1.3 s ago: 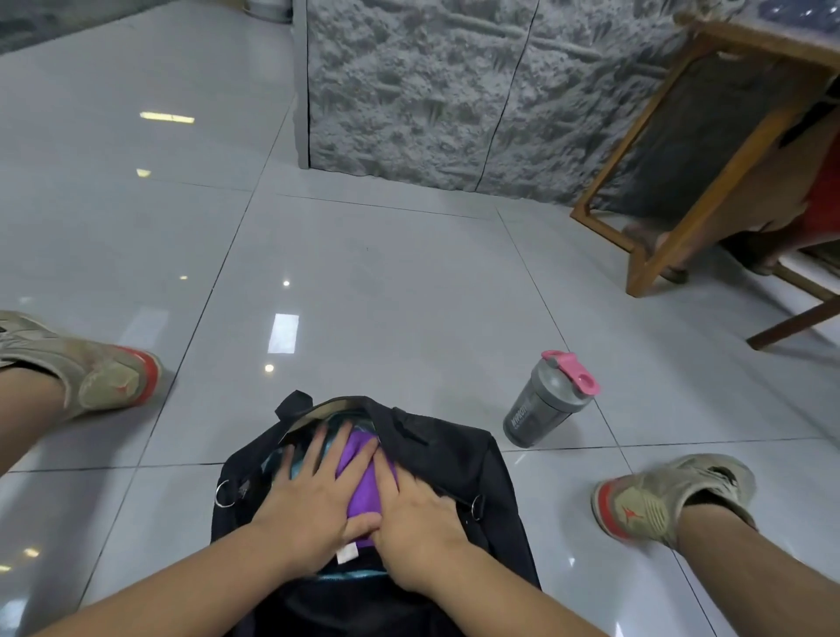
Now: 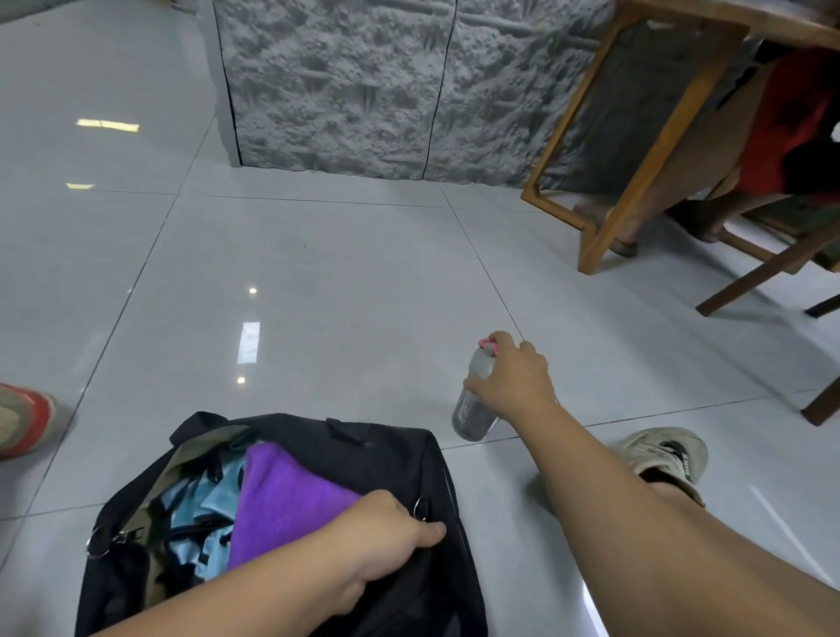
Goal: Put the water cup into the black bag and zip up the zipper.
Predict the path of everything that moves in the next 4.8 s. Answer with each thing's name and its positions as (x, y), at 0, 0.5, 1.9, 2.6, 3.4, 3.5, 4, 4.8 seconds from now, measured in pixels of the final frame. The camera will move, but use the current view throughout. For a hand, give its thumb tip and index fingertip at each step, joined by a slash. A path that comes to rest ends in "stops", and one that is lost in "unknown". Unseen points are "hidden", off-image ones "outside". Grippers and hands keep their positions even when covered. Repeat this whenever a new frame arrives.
gray water cup with pink lid: (483, 391) (475, 399) (428, 437) (450, 453) (417, 455) stops
black duffel bag: (289, 545) (285, 540) (284, 531) (291, 519) (274, 541) (273, 533) (272, 517) (276, 512)
left hand: (445, 529)/(411, 542) (440, 469)/(434, 495) (394, 431)/(404, 435) (435, 415)/(410, 433) (112, 452)/(135, 445) (108, 468)/(126, 460) (125, 491)/(122, 485) (140, 495)/(129, 489)
right hand: (466, 382)/(485, 347) (459, 398)/(476, 357) (418, 462)/(413, 400) (433, 454)/(449, 412) (142, 512)/(142, 492) (136, 510)/(139, 485) (142, 495)/(161, 501) (152, 499)/(131, 510)

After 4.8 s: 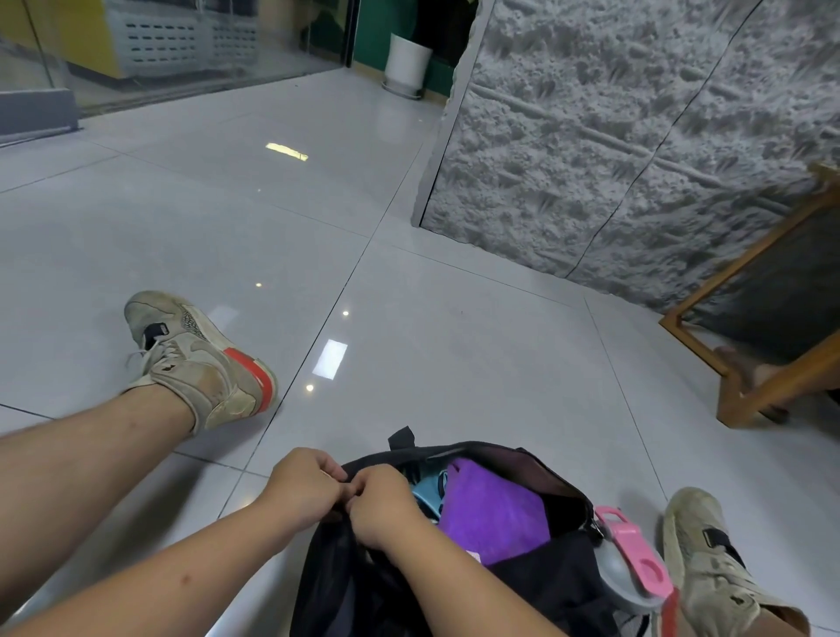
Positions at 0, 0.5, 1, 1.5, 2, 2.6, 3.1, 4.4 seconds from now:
black duffel bag: (453, 562) (452, 558) (456, 557) (459, 563) (453, 577) (418, 561) (423, 560) (434, 563)
left hand: (349, 496)/(343, 488) (332, 486)/(346, 474) (342, 480)/(351, 468) (348, 457)/(354, 444) (328, 451)/(358, 457) (302, 434)/(314, 435) (469, 492)/(471, 484) (441, 467)/(444, 473)
right hand: (356, 503)/(346, 507) (361, 481)/(361, 493) (357, 478)/(368, 484) (398, 460)/(394, 463) (415, 467)/(422, 476) (473, 473)/(486, 477) (473, 479)/(482, 495) (605, 530)/(603, 527)

